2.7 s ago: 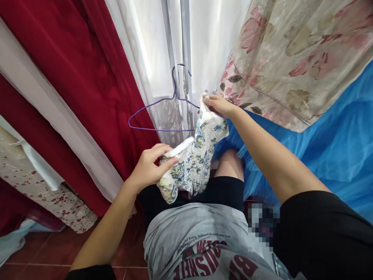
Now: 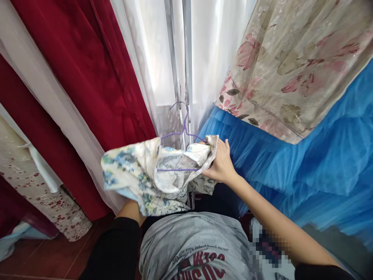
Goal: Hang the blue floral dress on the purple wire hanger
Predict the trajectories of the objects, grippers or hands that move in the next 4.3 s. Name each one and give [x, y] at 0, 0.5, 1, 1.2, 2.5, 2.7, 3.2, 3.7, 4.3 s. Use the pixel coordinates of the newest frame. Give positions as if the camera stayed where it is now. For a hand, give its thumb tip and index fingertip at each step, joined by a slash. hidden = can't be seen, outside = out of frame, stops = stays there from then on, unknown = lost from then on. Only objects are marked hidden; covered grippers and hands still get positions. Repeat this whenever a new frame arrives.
blue floral dress: [160, 179] [177, 147] [186, 159] [186, 158] [184, 155] [185, 154] [191, 163] [190, 155] [208, 155]
purple wire hanger: [184, 145] [190, 107] [190, 116] stops
right hand: [198, 169]/[207, 139] [203, 133]/[214, 109] [207, 158]/[210, 145] [195, 168]/[195, 168] [198, 141]/[196, 145] [196, 118]/[195, 122] [195, 128]/[196, 138] [195, 148]/[193, 156] [233, 156]/[230, 161]

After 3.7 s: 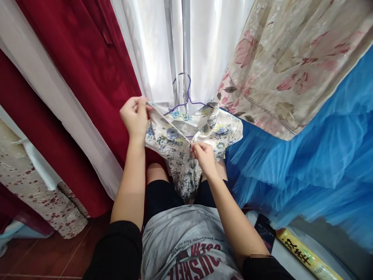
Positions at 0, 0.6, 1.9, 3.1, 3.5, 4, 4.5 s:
blue floral dress: [188, 152] [206, 152] [210, 183] [207, 173] [186, 167] [182, 160] [181, 161]
left hand: [142, 97]/[146, 102] [172, 146]/[173, 150] [174, 180]/[180, 169] [175, 174]/[170, 173] [157, 151]/[155, 153] [149, 139]/[148, 128] [167, 119]/[173, 105]
right hand: [192, 145]/[191, 153] [229, 152]/[227, 157] unknown

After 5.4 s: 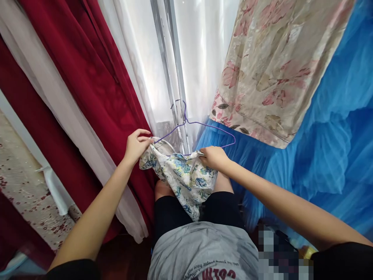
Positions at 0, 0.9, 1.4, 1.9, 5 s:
blue floral dress: [186, 175] [193, 170] [194, 167] [193, 168] [175, 178]
purple wire hanger: [188, 135] [188, 132] [174, 136] stops
left hand: [155, 139]/[151, 134] [163, 141]/[163, 146] [154, 141]/[155, 143] [148, 149]/[152, 149] unknown
right hand: [202, 157]/[204, 158] [224, 141]/[227, 125] [217, 126]/[214, 134] [223, 129]/[213, 137] [191, 188]/[193, 195]

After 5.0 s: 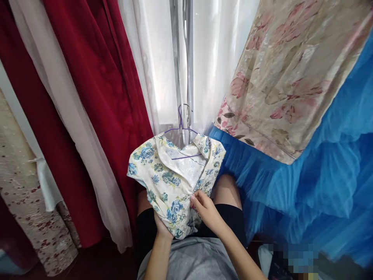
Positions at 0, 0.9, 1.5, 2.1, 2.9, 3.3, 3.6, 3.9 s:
blue floral dress: [175, 183] [180, 174] [184, 170] [183, 178] [191, 169] [201, 192] [196, 201] [197, 200]
right hand: [191, 196]/[192, 203] [187, 191]/[190, 199] [189, 153]/[191, 159] [187, 146]/[189, 153] [183, 169]/[187, 174] [216, 173]/[216, 177] [195, 182]/[193, 190] [198, 194]/[199, 194]

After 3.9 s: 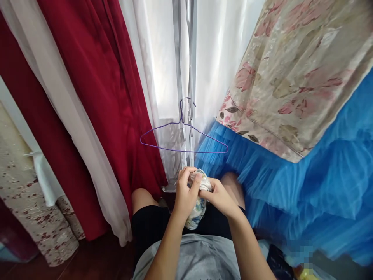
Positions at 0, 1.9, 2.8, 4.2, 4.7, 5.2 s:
blue floral dress: [197, 198] [187, 172] [187, 172] [181, 182] [162, 198] [189, 167]
purple wire hanger: [183, 135] [183, 135] [183, 135] [149, 128] [176, 156] [205, 122]
left hand: [198, 173]/[198, 173] [153, 127]/[150, 125] [162, 130]/[162, 131] [151, 135]/[154, 142] unknown
right hand: [198, 192]/[200, 192] [214, 141]/[212, 145] [227, 142]/[223, 145] [196, 176]/[186, 162] [209, 172]/[212, 139] [226, 143]/[228, 125]

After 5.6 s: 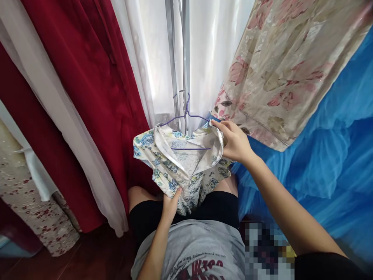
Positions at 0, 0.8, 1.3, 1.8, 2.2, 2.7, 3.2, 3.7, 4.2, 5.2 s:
blue floral dress: [184, 167] [187, 166] [191, 159] [187, 158] [186, 154] [183, 138] [189, 141] [181, 151] [196, 158] [198, 191]
left hand: [181, 188]/[175, 181] [170, 191]/[165, 188] [191, 187]/[194, 191] [184, 181]/[184, 181] [190, 129]/[191, 133] [182, 117]/[180, 124] [183, 121]/[181, 130] [133, 120]/[133, 129] [160, 163]/[160, 171] [187, 175]/[200, 179]
right hand: [213, 145]/[211, 122] [193, 179]/[194, 189] [200, 171]/[197, 177] [191, 130]/[188, 134] [193, 130]/[191, 137] [192, 138]/[188, 144] [188, 135]/[190, 143] [187, 156]/[189, 163] [209, 166]/[210, 171] [195, 187]/[187, 189]

